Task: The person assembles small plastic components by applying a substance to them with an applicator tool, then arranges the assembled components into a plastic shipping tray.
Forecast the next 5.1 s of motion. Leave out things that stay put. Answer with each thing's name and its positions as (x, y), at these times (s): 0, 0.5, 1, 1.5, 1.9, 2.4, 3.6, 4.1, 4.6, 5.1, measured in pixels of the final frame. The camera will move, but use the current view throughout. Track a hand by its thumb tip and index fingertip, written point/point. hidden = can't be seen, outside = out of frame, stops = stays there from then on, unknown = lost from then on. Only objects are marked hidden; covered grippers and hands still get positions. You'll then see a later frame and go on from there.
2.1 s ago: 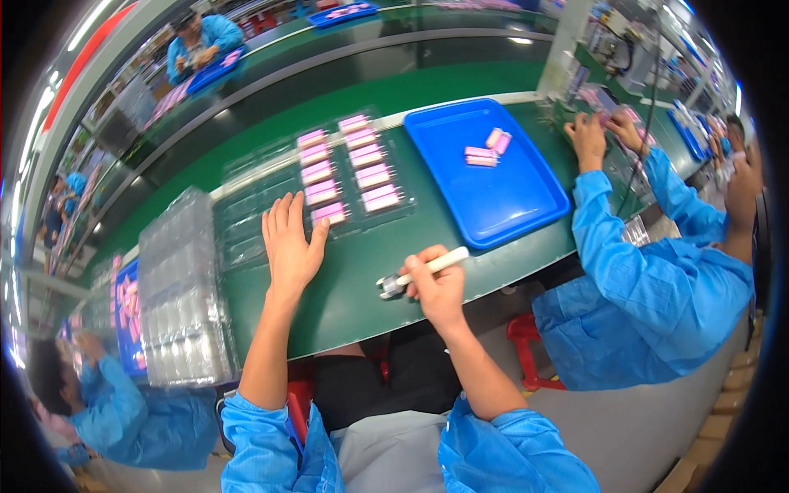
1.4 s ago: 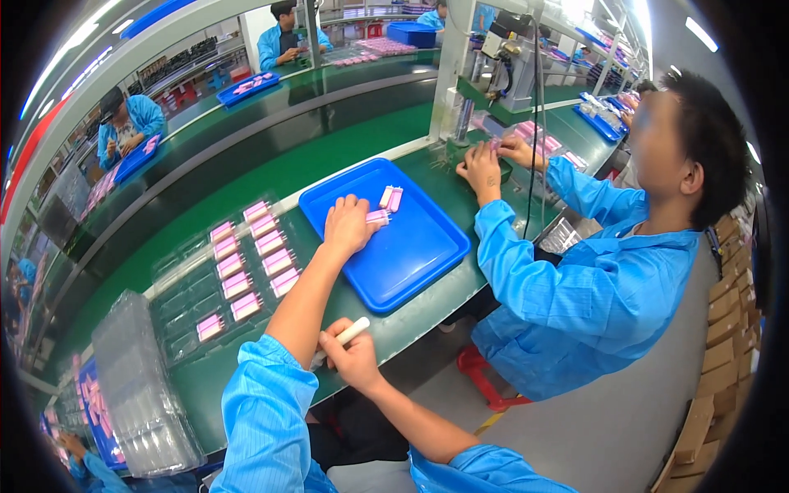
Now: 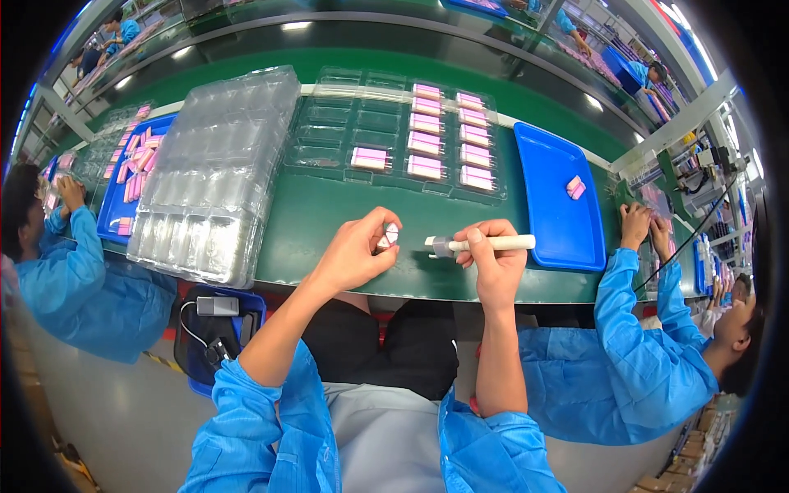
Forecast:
white-handled applicator tool: (480, 244) (452, 216) (434, 205) (451, 224) (441, 235) (436, 239) (446, 263) (486, 255) (484, 262) (477, 261)
pink and white charger plug: (388, 234) (392, 237) (394, 237) (393, 237) (393, 237) (395, 237) (389, 239) (375, 159) hidden hidden
left hand: (393, 250)/(393, 227) (396, 250)/(390, 229) (398, 251)/(391, 229) (397, 251)/(393, 230) (396, 250)/(392, 229) (397, 255)/(399, 235) (395, 246)/(392, 219) (365, 136)/(382, 130) (403, 146)/(381, 115) (404, 146)/(380, 107)
right hand: (474, 230)/(475, 235) (438, 207)/(443, 206) (417, 207)/(425, 201) (434, 215)/(443, 216) (419, 227)/(431, 227) (415, 230)/(427, 234) (421, 250)/(431, 257) (490, 238)/(490, 245) (486, 244)/(487, 251) (477, 245)/(481, 250)

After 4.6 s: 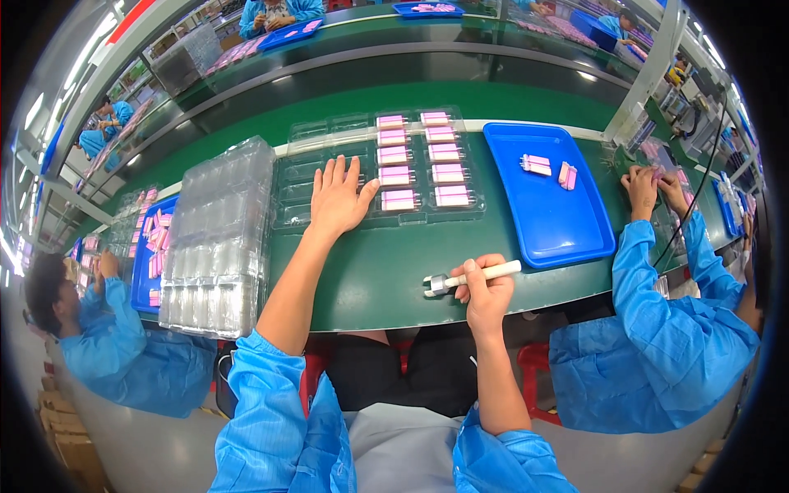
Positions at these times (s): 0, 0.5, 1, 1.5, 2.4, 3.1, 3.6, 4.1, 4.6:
white-handled applicator tool: (472, 277) (465, 278) (463, 279) (467, 280) (472, 275) (430, 246) (419, 245) (425, 259) (417, 270)
pink and white charger plug: (536, 164) (536, 164) (536, 164) (535, 165) (391, 230) (386, 266) stops
left hand: (375, 182)/(351, 157) (376, 182)/(347, 151) (396, 180)/(372, 150) (530, 173)/(534, 150) (411, 232)/(409, 219) (401, 270)/(394, 256) (399, 275)/(393, 256) (397, 277)/(394, 258) (399, 281)/(395, 257)
right hand: (469, 259)/(473, 266) (461, 262)/(467, 266) (458, 265)/(464, 267) (457, 266)/(460, 272) (471, 257)/(473, 262) (418, 237)/(425, 229) (403, 243)/(410, 240) (409, 253)/(417, 252) (396, 262)/(407, 265)

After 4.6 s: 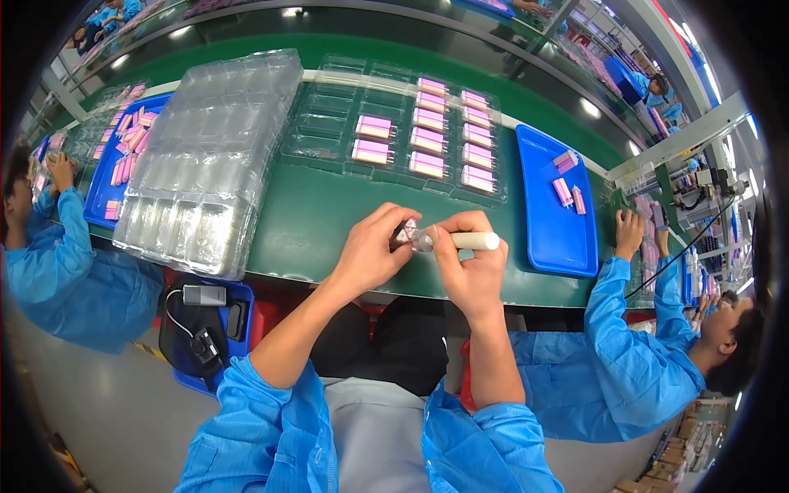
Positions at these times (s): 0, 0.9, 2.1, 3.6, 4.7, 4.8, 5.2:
white-handled applicator tool: (454, 240) (441, 254) (470, 258) (472, 260) (480, 247) (485, 239) (466, 214)
pink and white charger plug: (406, 232) (404, 232) (385, 80) (379, 106) stops
pink and white charger plug: (562, 192) (562, 192) (562, 192) (556, 198) (402, 217) stops
left hand: (409, 245)/(413, 220) (410, 240)/(411, 218) (386, 77)/(385, 74) (545, 199)/(551, 193) (406, 222)/(405, 210) stops
right hand: (433, 225)/(444, 231) (420, 238)/(430, 245) (476, 241)/(474, 248) (463, 243)/(462, 250) (481, 229)/(482, 234) (483, 222)/(488, 224) (454, 204)/(460, 204)

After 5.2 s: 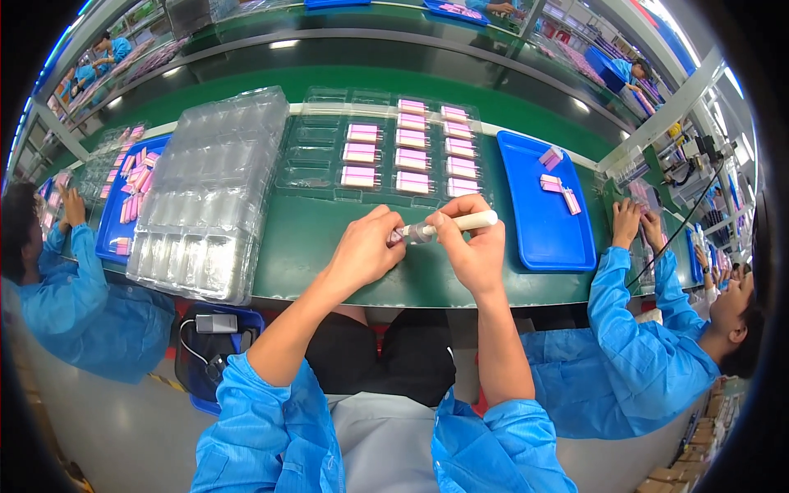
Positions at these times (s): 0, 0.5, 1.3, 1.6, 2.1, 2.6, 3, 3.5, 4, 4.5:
white-handled applicator tool: (450, 226) (440, 225) (446, 237) (438, 237) (451, 252) (433, 253) (461, 267) (469, 261) (462, 266) (459, 266)
pink and white charger plug: (394, 235) (391, 237) (398, 236) (398, 238) (399, 239) (399, 240) (391, 232) (371, 185) (373, 95) (371, 103)
left hand: (398, 243)/(396, 232) (395, 252)/(402, 228) (400, 249)/(402, 228) (400, 250)/(405, 225) (404, 252)/(401, 231) (405, 252)/(402, 228) (400, 243)/(401, 213) (347, 160)/(374, 156) (377, 96)/(369, 81) (400, 126)/(385, 101)
right hand: (438, 217)/(443, 217) (425, 217)/(435, 218) (431, 223)/(439, 228) (424, 227)/(434, 232) (432, 238)/(442, 243) (413, 238)/(427, 246) (459, 252)/(464, 256) (475, 243)/(475, 250) (465, 249)/(467, 255) (459, 250)/(460, 255)

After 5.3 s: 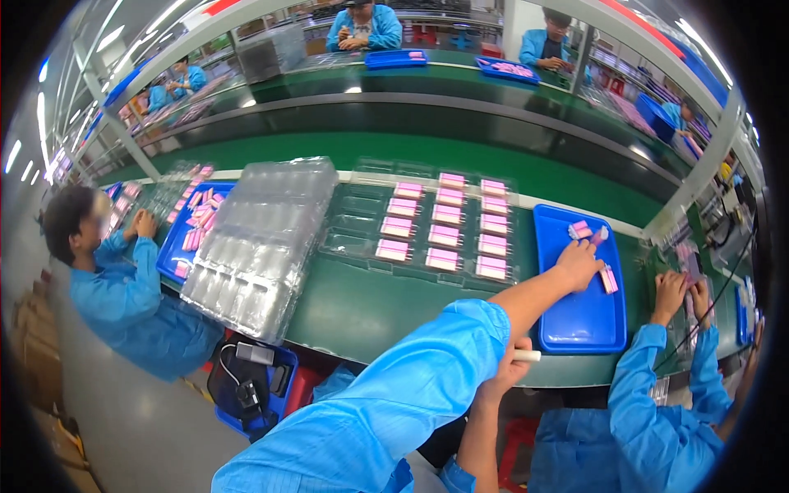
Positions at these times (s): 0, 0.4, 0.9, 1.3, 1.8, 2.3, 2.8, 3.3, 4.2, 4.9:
white-handled applicator tool: (508, 354) (501, 352) (499, 346) (480, 330) (460, 319) (461, 316) (457, 312) (472, 316) (446, 327) (441, 335)
pink and white charger plug: (584, 256) (582, 252) (436, 291) (422, 305) (425, 310) (419, 307) (426, 307) (437, 311) (424, 310) (422, 309)
left hand: (587, 279)/(598, 266) (577, 261)/(584, 254) (449, 297)/(444, 284) (428, 317)/(424, 301) (428, 320)/(425, 307) (427, 321)/(436, 289) (433, 318)/(436, 304) (440, 323)/(446, 306) (430, 324)/(430, 304) (428, 319)/(424, 302)
right hand: (511, 339)/(506, 346) (513, 334)/(509, 341) (516, 328)/(513, 334) (485, 313)/(488, 317) (451, 304)/(458, 312) (456, 300)/(464, 311) (448, 296)/(459, 308) (466, 301)/(472, 312) (436, 313)/(444, 319) (429, 320)/(437, 328)

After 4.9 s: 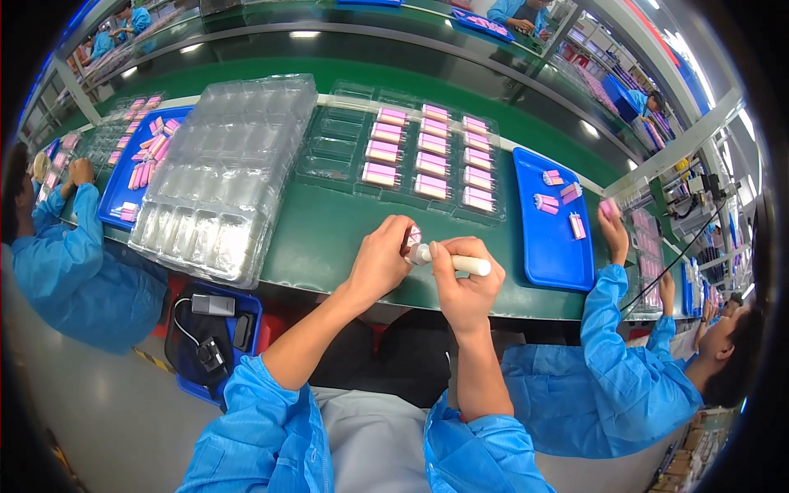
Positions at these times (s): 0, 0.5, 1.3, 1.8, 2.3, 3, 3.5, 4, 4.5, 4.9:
white-handled applicator tool: (449, 260) (447, 255) (473, 278) (475, 281) (468, 276) (468, 270) (476, 272) stops
pink and white charger plug: (411, 237) (412, 235) (418, 84) (408, 92) (398, 101) stops
pink and white charger plug: hidden hidden (551, 229) (551, 229) (551, 229) (549, 225) (420, 210) (414, 232) (418, 236) (425, 239)
left hand: (413, 248)/(410, 230) (410, 247)/(415, 222) (420, 84)/(414, 76) (425, 107)/(410, 89) (521, 201)/(540, 183) (539, 234)/(549, 219) (428, 225)/(428, 209) (429, 239)/(418, 222) (428, 240)/(423, 221) (433, 246)/(430, 226)
right hand: (435, 245)/(444, 253) (435, 240)/(444, 249) (482, 264)/(483, 270) (486, 268)/(484, 274) (472, 261)/(474, 267) (468, 255)/(466, 262) (488, 258)/(488, 265) stops

